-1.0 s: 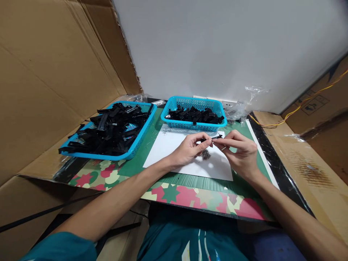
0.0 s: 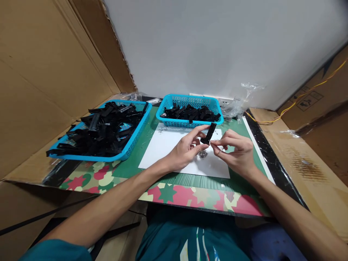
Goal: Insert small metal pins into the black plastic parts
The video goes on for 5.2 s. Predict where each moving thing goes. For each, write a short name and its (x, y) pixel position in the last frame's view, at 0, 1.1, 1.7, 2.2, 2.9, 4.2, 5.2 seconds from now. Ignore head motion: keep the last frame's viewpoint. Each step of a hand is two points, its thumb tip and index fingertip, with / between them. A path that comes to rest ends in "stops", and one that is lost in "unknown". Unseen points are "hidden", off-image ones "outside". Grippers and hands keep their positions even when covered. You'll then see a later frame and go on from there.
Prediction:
black plastic part: (209, 134) (210, 136) (213, 138) (214, 155) (214, 155) (208, 138) hidden
left hand: (209, 146)/(209, 127) (208, 144)/(214, 133) (207, 145)/(209, 139) (211, 157)/(215, 154) (210, 158)/(210, 159) (203, 143)/(206, 137) (162, 106)/(164, 103)
right hand: (212, 145)/(212, 147) (211, 145)/(206, 146) (215, 141)/(210, 145) (217, 136)/(213, 136) (208, 146)/(214, 150) unknown

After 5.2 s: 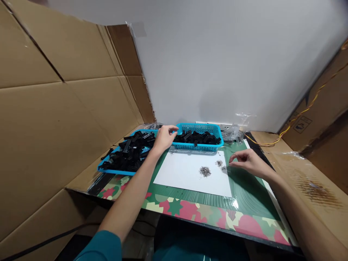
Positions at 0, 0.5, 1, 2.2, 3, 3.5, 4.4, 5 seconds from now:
left hand: (176, 132)/(177, 130) (148, 154)/(148, 151) (147, 147)/(145, 146) (217, 161)/(213, 165) (216, 160)/(211, 164) (211, 157)/(212, 150) (209, 152)/(204, 154) (214, 163)/(218, 156)
right hand: (228, 163)/(230, 166) (227, 164)/(230, 164) (231, 160)/(232, 159) (218, 163)/(216, 163) (215, 162)/(215, 165) (216, 160)/(218, 162) (210, 167)/(211, 168) (219, 157)/(221, 159)

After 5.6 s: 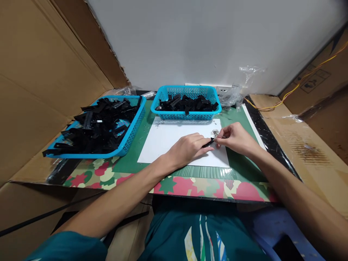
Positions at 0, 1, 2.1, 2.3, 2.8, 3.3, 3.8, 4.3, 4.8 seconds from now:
black plastic part: (207, 144) (207, 143) (206, 143) (206, 142) (189, 120) (195, 119) (200, 126) (201, 126) (204, 123)
left hand: (213, 150)/(210, 143) (211, 148)/(211, 144) (210, 148)/(211, 143) (210, 146)/(210, 142) (190, 119)/(192, 116) (195, 124)/(200, 127) (207, 132)/(204, 133) (204, 130)/(203, 135) (204, 132)/(204, 123)
right hand: (216, 141)/(217, 147) (217, 136)/(219, 143) (210, 130)/(217, 133) (211, 129)/(216, 132) (210, 136)/(205, 137) (206, 135)/(204, 137) (204, 131)/(205, 133) (205, 133)/(204, 134) (214, 131)/(212, 132)

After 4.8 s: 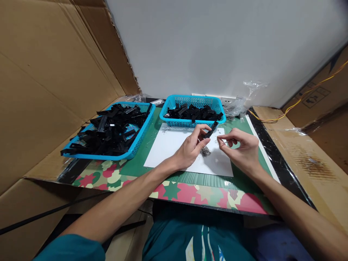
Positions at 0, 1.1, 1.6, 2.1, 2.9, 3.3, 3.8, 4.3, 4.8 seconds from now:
black plastic part: (211, 131) (217, 136) (213, 144) (215, 148) (216, 149) (215, 150) (220, 144) (219, 140) (195, 99)
left hand: (211, 140)/(211, 131) (215, 145)/(221, 137) (215, 148)/(215, 140) (213, 150)/(214, 147) (215, 152)/(216, 150) (215, 152)/(213, 154) (213, 147)/(215, 143) (210, 141)/(211, 137) (194, 100)/(193, 100)
right hand: (220, 139)/(218, 140) (218, 144)/(213, 146) (220, 144)/(217, 148) (220, 138)/(214, 140) (216, 137)/(219, 142) (217, 139)/(218, 144) (231, 126)/(230, 130) (237, 123)/(236, 126) (230, 130)/(226, 131)

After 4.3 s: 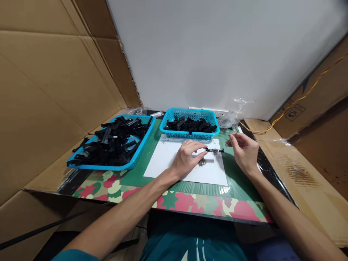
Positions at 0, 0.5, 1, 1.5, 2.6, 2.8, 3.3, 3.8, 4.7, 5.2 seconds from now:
black plastic part: (214, 151) (193, 114) hidden hidden hidden hidden hidden hidden hidden hidden
black plastic part: hidden hidden hidden hidden (141, 121) (180, 137) (204, 163) (206, 154) (207, 161) (208, 164)
left hand: (206, 152)/(207, 148) (192, 116)/(191, 115) (173, 112)/(175, 114) (120, 138)/(115, 141) (142, 112)/(144, 111) (185, 123)/(185, 129) (209, 150)/(208, 153) (210, 150)/(209, 148) (212, 153)/(210, 157) (214, 158)/(211, 161)
right hand: (229, 136)/(229, 138) (223, 142)/(221, 143) (224, 145)/(222, 150) (219, 159)/(222, 160) (219, 154)/(223, 158) (221, 150)/(224, 153) (216, 151)/(215, 150) (216, 151)/(217, 150) (214, 157)/(214, 154) (211, 159)/(211, 157)

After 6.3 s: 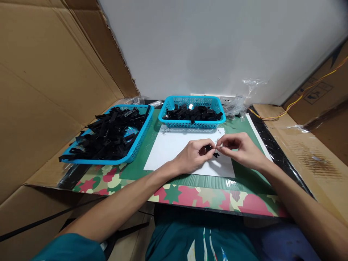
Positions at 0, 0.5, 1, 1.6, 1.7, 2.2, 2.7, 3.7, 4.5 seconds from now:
black plastic part: (212, 152) (212, 150) (212, 152) (212, 153) (212, 153) (212, 152) (213, 152) (206, 135) (208, 130)
left hand: (216, 151)/(217, 153) (217, 155)/(218, 149) (219, 159)/(217, 152) (220, 161)/(217, 156) (220, 161)/(217, 156) (219, 159)/(215, 158) (216, 158)/(216, 156) (209, 137)/(210, 134) (208, 135)/(209, 137)
right hand: (216, 149)/(218, 151) (224, 146)/(226, 150) (222, 148)/(225, 152) (222, 149)/(224, 152) (222, 150)/(225, 153) (227, 143)/(222, 145) (218, 137)/(225, 140) (235, 134)/(233, 138) (212, 149)/(212, 152)

